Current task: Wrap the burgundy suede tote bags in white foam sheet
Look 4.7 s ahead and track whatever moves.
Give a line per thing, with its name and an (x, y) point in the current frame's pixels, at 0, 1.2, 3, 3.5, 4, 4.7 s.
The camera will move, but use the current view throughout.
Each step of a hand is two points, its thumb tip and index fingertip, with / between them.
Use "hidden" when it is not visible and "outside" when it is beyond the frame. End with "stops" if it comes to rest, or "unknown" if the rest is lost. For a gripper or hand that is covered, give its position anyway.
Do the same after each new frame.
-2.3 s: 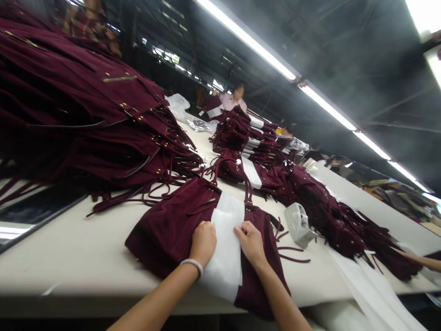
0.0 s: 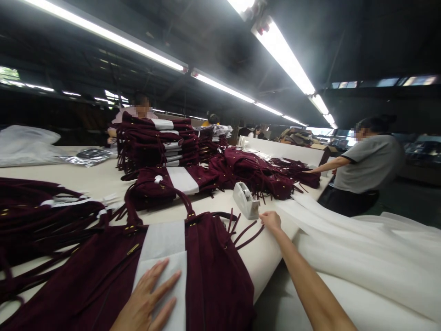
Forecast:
white foam sheet strip: (163, 270) (165, 300) (164, 264) (164, 264) (165, 263) (163, 306)
piece of clear tape: (259, 216) (179, 266) (179, 252) stops
piece of clear tape: hidden hidden (252, 197) (254, 204) (259, 217) (134, 282)
left hand: (173, 296)/(182, 272) (173, 306)/(180, 280) (169, 297)/(181, 279) (168, 294)/(181, 278) (167, 295)/(181, 279) (160, 300)/(167, 283)
right hand: (261, 215)/(262, 220) (173, 257)/(179, 253) (252, 194)/(255, 197) (256, 205)/(257, 207) (262, 215)/(262, 217) (152, 252)/(158, 256)

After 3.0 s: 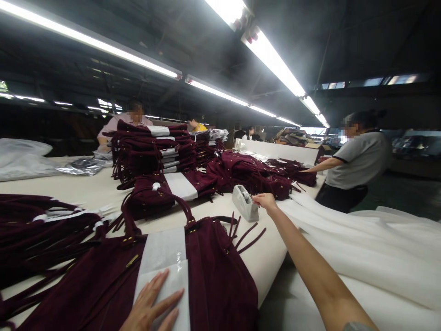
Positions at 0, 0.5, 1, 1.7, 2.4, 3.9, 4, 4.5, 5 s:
white foam sheet strip: (164, 276) (164, 276) (165, 274) (164, 321) (159, 327) (161, 322) stops
piece of clear tape: (250, 200) (252, 207) (258, 220) (133, 298) (124, 306) (134, 307) stops
left hand: (170, 311)/(182, 291) (169, 307)/(182, 289) (168, 309)/(182, 290) (161, 314)/(167, 296) (145, 313)/(143, 306) (145, 315)/(144, 310) (145, 316)/(145, 308) (163, 307)/(160, 279) (135, 330)/(139, 297)
right hand: (250, 197)/(253, 200) (254, 208)/(256, 209) (261, 218)/(261, 219) (151, 264)/(157, 268) (155, 279)/(158, 272) (178, 231)/(179, 246) (186, 242)/(184, 246) (177, 300)/(173, 276) (193, 255)/(190, 243)

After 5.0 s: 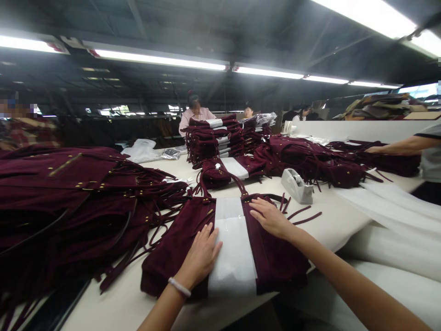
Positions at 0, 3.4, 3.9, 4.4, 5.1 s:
burgundy suede tote bag: (226, 246) (227, 242) (226, 240) (227, 237) (231, 238)
white foam sheet strip: (232, 246) (236, 239) (234, 238) (236, 232) (238, 234)
left hand: (219, 243)/(218, 229) (162, 260)/(170, 261) (165, 261)/(164, 258) unknown
right hand: (251, 212)/(247, 205) (286, 221)/(283, 222) (286, 221)/(289, 226) (287, 216)/(293, 225) (292, 240)/(278, 229)

